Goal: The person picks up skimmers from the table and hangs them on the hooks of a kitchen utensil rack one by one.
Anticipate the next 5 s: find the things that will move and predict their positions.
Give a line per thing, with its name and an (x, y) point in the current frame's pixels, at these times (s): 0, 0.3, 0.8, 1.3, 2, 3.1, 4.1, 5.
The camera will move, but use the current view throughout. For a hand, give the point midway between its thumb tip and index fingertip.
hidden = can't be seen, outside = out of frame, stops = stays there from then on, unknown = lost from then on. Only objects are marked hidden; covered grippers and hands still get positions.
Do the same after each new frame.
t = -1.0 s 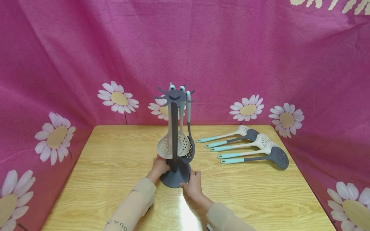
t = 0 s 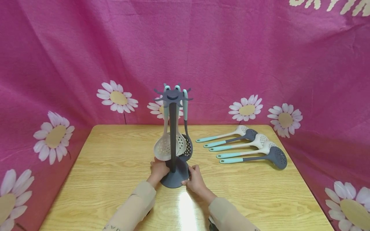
right hand: (186, 171) (187, 170) (187, 169) (187, 168) (187, 167) (187, 166) (188, 166) (227, 143)

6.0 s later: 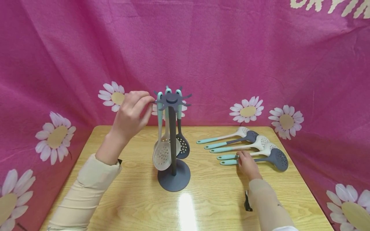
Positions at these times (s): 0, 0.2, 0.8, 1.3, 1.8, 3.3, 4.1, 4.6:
dark gray skimmer with mint handle: (259, 160) (259, 160) (259, 160) (259, 160) (262, 154) (244, 118) (215, 120) (205, 121)
right hand: (237, 155) (237, 157) (237, 160) (238, 160) (243, 151) (236, 113) (212, 108) (203, 109)

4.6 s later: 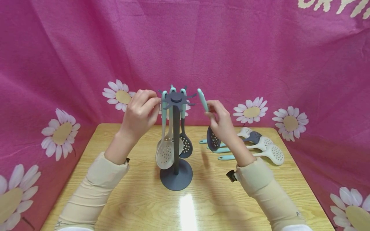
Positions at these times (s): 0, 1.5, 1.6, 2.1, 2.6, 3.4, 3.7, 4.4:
dark gray skimmer with mint handle: (209, 121) (193, 129) stops
right hand: (207, 109) (192, 116) (192, 116) (191, 117) (193, 116) (216, 123) (224, 131) (232, 148)

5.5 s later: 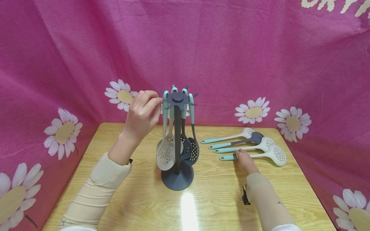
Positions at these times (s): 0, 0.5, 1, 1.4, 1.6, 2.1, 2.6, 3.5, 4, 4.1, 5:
white skimmer with mint handle: (257, 155) (258, 156) (259, 153) (260, 147) (258, 143) (244, 133) (229, 129) (208, 132) (200, 133) (199, 133) (190, 133)
right hand: (237, 156) (236, 157) (238, 152) (242, 142) (242, 137) (233, 125) (225, 119) (206, 118) (200, 121) (199, 121) (194, 121)

